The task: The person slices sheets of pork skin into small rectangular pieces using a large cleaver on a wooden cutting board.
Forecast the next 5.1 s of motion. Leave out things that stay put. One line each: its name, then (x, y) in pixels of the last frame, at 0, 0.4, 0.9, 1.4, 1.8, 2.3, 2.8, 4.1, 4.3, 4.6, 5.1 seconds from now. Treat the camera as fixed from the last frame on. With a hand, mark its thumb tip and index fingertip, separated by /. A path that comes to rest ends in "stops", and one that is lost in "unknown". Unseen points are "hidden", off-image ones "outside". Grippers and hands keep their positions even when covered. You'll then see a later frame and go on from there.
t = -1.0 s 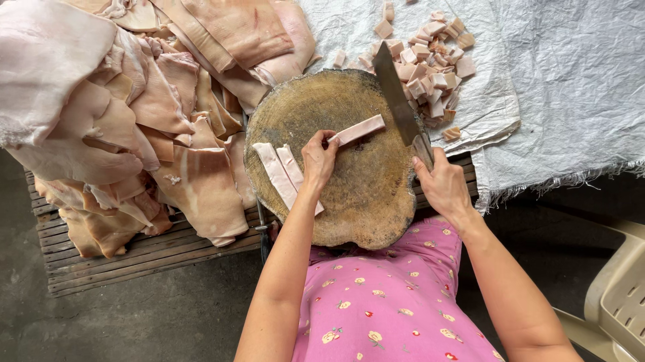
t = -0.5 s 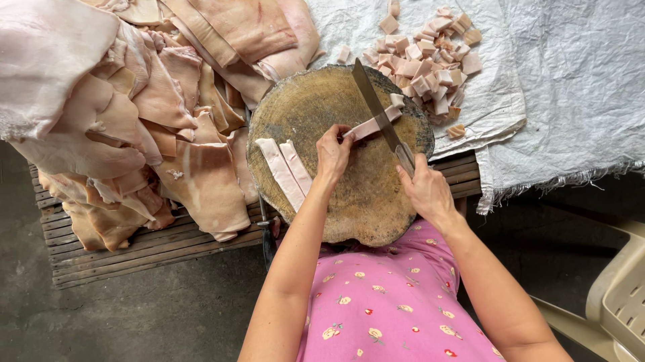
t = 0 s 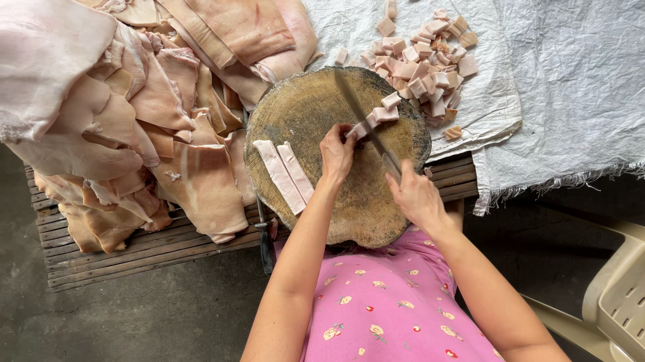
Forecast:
large steel cleaver: (364, 121) (413, 102) (429, 121) (426, 138) (414, 133) (425, 115) (399, 73) (375, 116) (382, 100) (379, 79) (396, 80)
strip of pork skin: (367, 124) (372, 124) (386, 118) hidden hidden hidden hidden hidden hidden hidden hidden
strip of pork skin: (297, 174) (297, 174) (297, 174) (304, 184) (309, 187) (369, 128) (365, 129) (365, 131) (362, 131) (365, 130) (359, 128)
left hand: (352, 134)/(352, 130) (364, 134)/(354, 121) (383, 116)/(380, 109) (297, 157)/(287, 137) (307, 162)/(308, 159) (341, 133)/(339, 129) (338, 140)/(332, 136) (351, 135)/(348, 131) (353, 134)/(351, 130) (354, 133)/(352, 129) (326, 131)/(322, 119)
right hand: (390, 174)/(403, 174) (425, 178)/(432, 176) (436, 194)/(444, 188) (440, 171)/(455, 167) (424, 181)/(435, 171) (433, 178)/(444, 173) (409, 156)/(422, 152) (392, 167)/(407, 164) (402, 165)/(412, 164) (396, 165)/(405, 160) (414, 167)/(427, 156)

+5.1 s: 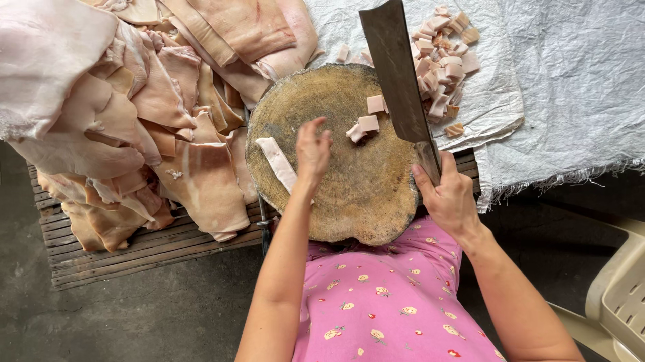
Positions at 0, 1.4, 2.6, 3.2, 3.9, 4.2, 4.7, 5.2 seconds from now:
large steel cleaver: (398, 80) (422, 113) (382, 105) (382, 110) (381, 107) (400, 76) (387, 98) (408, 129)
strip of pork skin: (281, 170) (368, 129) (357, 134) (361, 134) (360, 134) (367, 135) (363, 134) (384, 96)
left hand: (328, 132)/(324, 120) (340, 144)/(332, 141) (338, 143)/(334, 140) (349, 138)/(343, 136) (353, 136)/(350, 134) (347, 135)/(346, 130) (353, 139)/(352, 130) (320, 151)/(317, 147)
right hand: (416, 168)/(429, 156) (431, 176)/(442, 168) (402, 165)/(414, 164) (401, 170)/(415, 168) (403, 172)/(413, 168) (406, 171)/(418, 165) (408, 174)/(417, 164) (446, 173)/(462, 169)

